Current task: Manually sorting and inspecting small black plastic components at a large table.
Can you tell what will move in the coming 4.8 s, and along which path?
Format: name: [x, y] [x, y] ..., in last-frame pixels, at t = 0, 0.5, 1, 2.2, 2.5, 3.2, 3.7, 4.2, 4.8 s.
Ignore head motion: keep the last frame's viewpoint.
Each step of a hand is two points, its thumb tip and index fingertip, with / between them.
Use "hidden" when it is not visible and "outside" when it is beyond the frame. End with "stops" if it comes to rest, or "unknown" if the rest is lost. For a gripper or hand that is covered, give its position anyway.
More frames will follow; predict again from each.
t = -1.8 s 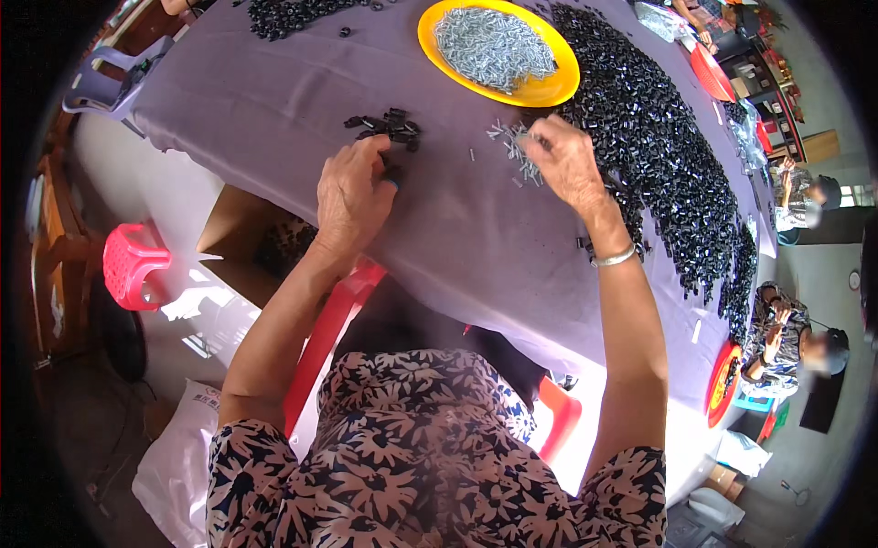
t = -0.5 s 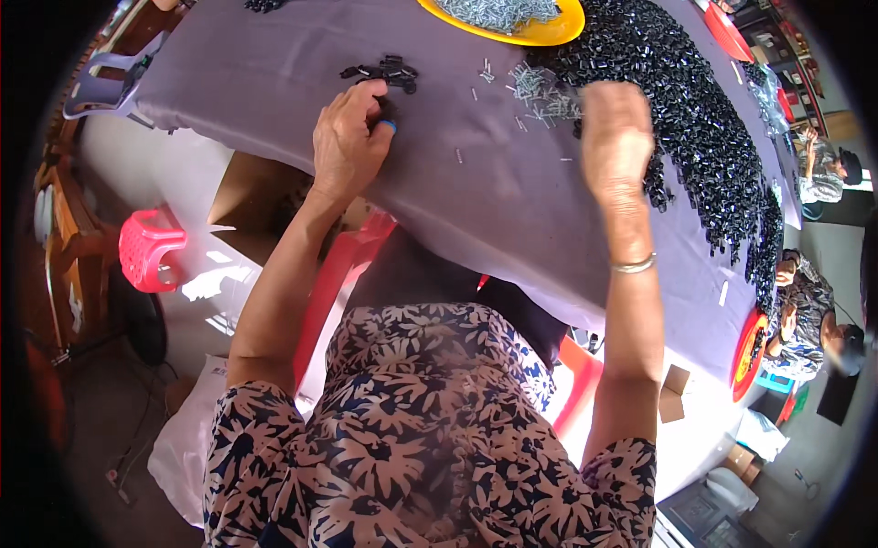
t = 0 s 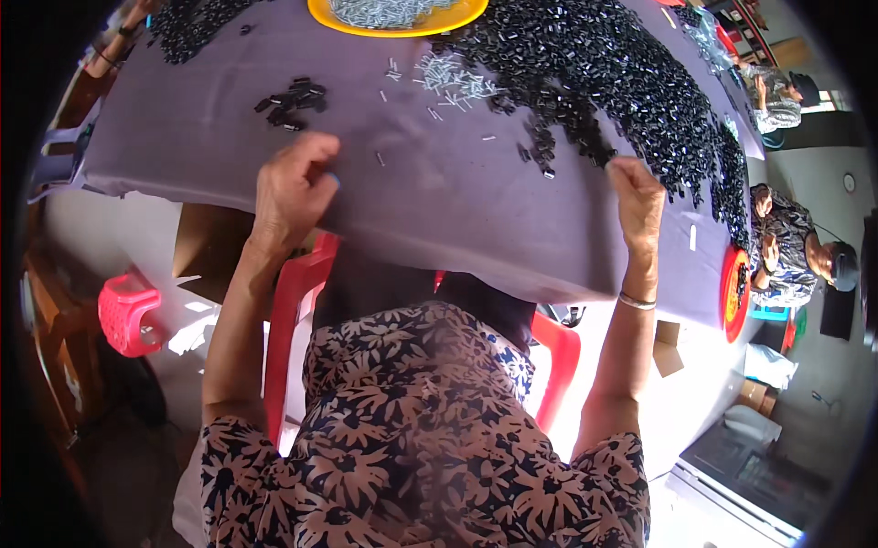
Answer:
small black plastic sleeve: hidden hidden [517, 153] [453, 172] [454, 184] [443, 170] [448, 181] [482, 188] hidden
left hand: [320, 173]/[328, 143] [424, 149]/[465, 114] [424, 181]/[447, 148] [442, 174]/[450, 150] [433, 187]/[454, 151] [407, 173]/[445, 158] [412, 186]/[446, 171] [454, 185]/[482, 174] [440, 187]/[474, 166]
right hand: [609, 167]/[609, 163] [556, 176]/[558, 163] [529, 158]/[528, 142] [455, 178]/[455, 168] [463, 182]/[458, 171] [503, 142]/[501, 129] [502, 142]/[504, 139] [599, 147]/[596, 141] [552, 153]/[556, 149]

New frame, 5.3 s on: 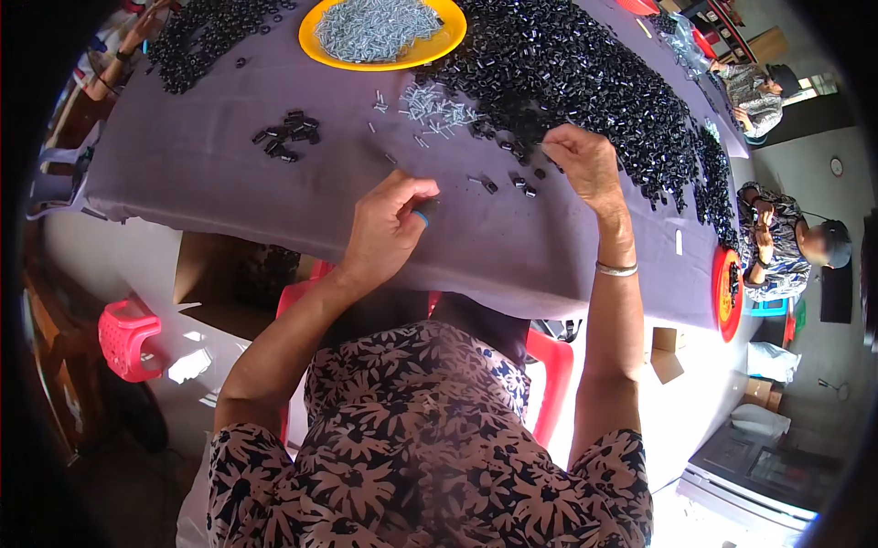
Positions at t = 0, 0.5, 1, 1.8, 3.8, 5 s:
small black plastic sleeve: hidden hidden hidden [438, 189] [429, 186] [418, 180]
left hand: [412, 210]/[432, 188] [409, 213]/[432, 189] [411, 212]/[432, 190] [424, 204]/[434, 176] [422, 191]/[428, 164] [412, 182]/[408, 146]
right hand: [541, 147]/[544, 141] [548, 166]/[550, 157] [520, 152]/[519, 142] [465, 185]/[465, 180] [479, 182]/[477, 175] [426, 171]/[426, 168]

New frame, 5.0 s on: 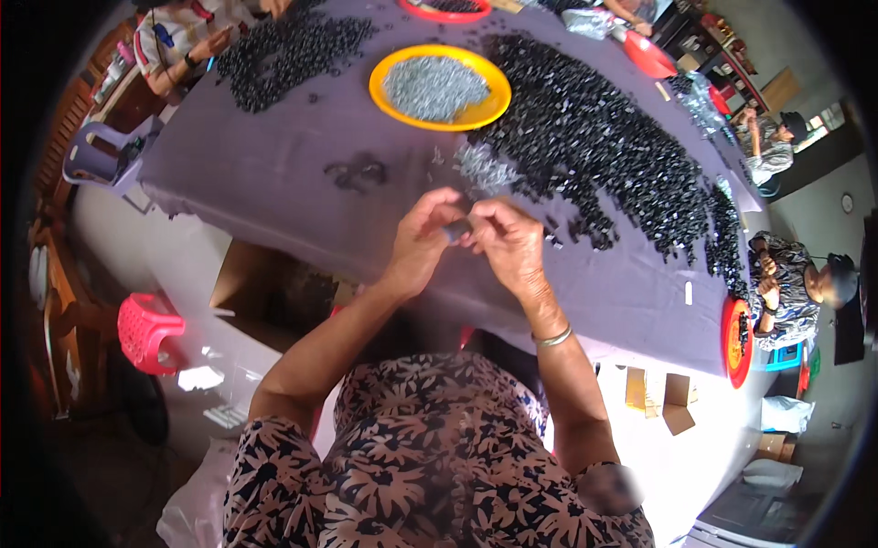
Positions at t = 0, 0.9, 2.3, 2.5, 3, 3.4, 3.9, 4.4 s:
small black plastic sleeve: [466, 226] [457, 212] [471, 221] [474, 224] [474, 224] [478, 228] [478, 253] [472, 249]
small black plastic cap: hidden [551, 222] [491, 217] [491, 219] [482, 222] [485, 226] [484, 252] [477, 249]
small grey pin: hidden [460, 209] [480, 217] [482, 220] [479, 222] hidden hidden hidden
left hand: [461, 226]/[460, 196] [454, 226]/[460, 202] [468, 224]/[473, 201] [470, 227]/[473, 202] [469, 227]/[471, 199] [464, 232]/[472, 200] [462, 253]/[483, 225] [459, 247]/[478, 231]
right hand: [474, 219]/[474, 216] [557, 225]/[554, 220] [496, 219]/[490, 209] [494, 217]/[488, 208] [491, 223]/[485, 214] [493, 227]/[487, 220] [496, 251]/[491, 247] [488, 247]/[480, 239]

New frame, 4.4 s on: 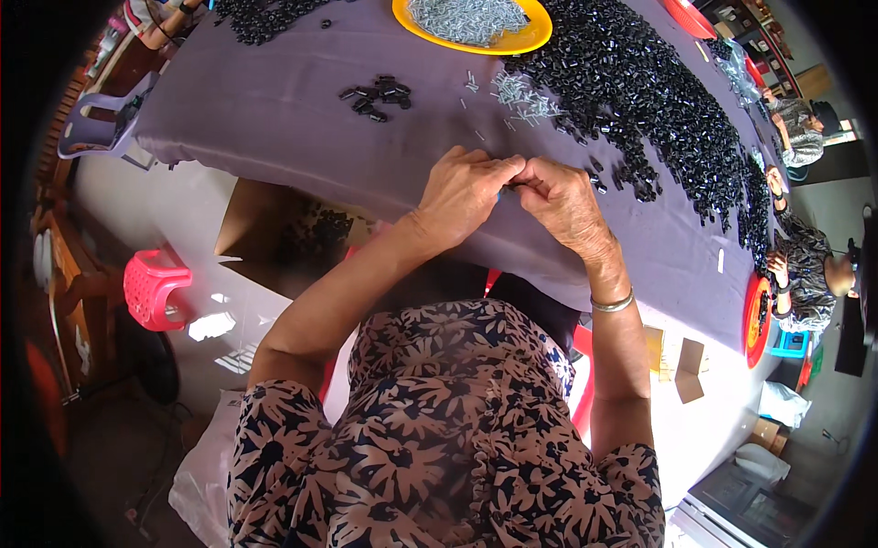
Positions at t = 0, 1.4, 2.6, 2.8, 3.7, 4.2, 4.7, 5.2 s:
small black plastic sleeve: hidden hidden hidden hidden [625, 177] [575, 167] [517, 196] [450, 160]
left hand: [494, 184]/[516, 166] [488, 177]/[494, 170] [427, 155]/[453, 132] [387, 126]/[406, 104] [436, 164]/[457, 144] [492, 171]/[519, 148] [486, 191]/[522, 181] [423, 177]/[447, 157]
right hand: [526, 185]/[518, 176] [490, 189]/[502, 178] [544, 202]/[546, 186] [617, 210]/[620, 208] [630, 182]/[632, 176] [580, 169]/[580, 163] [526, 183]/[514, 181] [487, 152]/[489, 150]

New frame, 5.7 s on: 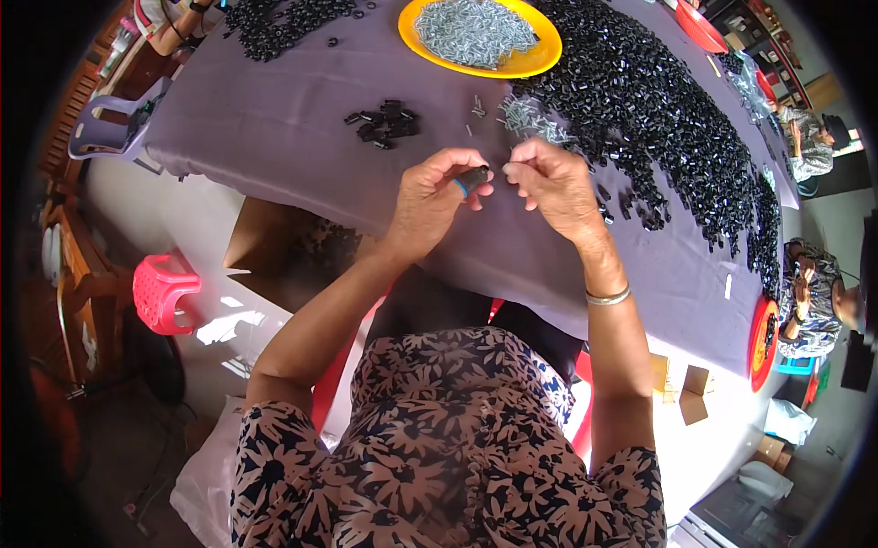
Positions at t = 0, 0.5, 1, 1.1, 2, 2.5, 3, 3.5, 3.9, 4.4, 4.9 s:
small black plastic sleeve: [486, 170] [509, 183] [510, 190] [510, 189] [508, 191] [510, 195] [509, 195] [492, 180] [517, 209] [519, 220] [516, 218]
small grey pin: [503, 169] [513, 178] [514, 184] [514, 182] [512, 186] [507, 183] [502, 179] [497, 176] [523, 207] [526, 219] [524, 219]
small black plastic cap: hidden hidden hidden hidden hidden hidden hidden hidden hidden [597, 205] [580, 203]
left hand: [475, 176]/[485, 165] [487, 190]/[507, 176] [481, 203]/[508, 180] [481, 203]/[508, 181] [491, 196]/[510, 183] [481, 202]/[511, 188] [485, 198]/[510, 187] [486, 185]/[498, 177] [489, 211]/[515, 199] [493, 220]/[518, 212] [493, 221]/[518, 211]
right hand: [506, 173]/[507, 170] [522, 177]/[519, 173] [526, 179]/[520, 173] [525, 180]/[519, 173] [518, 184]/[514, 175] [517, 188]/[516, 177] [517, 190]/[515, 178] [614, 151]/[610, 148] [621, 212]/[621, 209] [607, 209]/[604, 200] [586, 210]/[583, 201]

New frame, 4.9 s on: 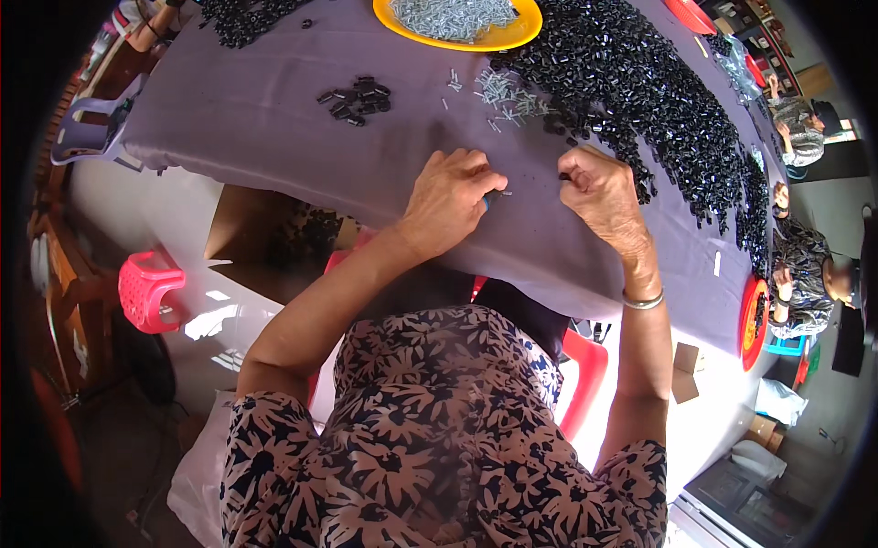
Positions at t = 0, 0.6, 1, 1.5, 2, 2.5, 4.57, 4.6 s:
small black plastic sleeve: [498, 193] [484, 180] [484, 180] [481, 176] hidden hidden hidden hidden
small grey pin: [506, 193] [492, 179] [492, 178] hidden hidden hidden hidden hidden
small black plastic cap: [564, 177] [514, 178] [501, 174] [488, 174] hidden hidden hidden hidden
left hand: [474, 196]/[500, 186] [459, 187]/[483, 175] [455, 189]/[483, 173] [454, 188]/[478, 176] [453, 183]/[471, 174] [537, 193]/[554, 168] [366, 124]/[382, 91] [372, 126]/[388, 93]
right hand: [571, 185]/[567, 175] [518, 179]/[515, 168] [505, 177]/[503, 167] [498, 176]/[495, 168] [495, 177]/[490, 170] [491, 198]/[491, 184] [623, 184]/[625, 177] [621, 181]/[622, 174]

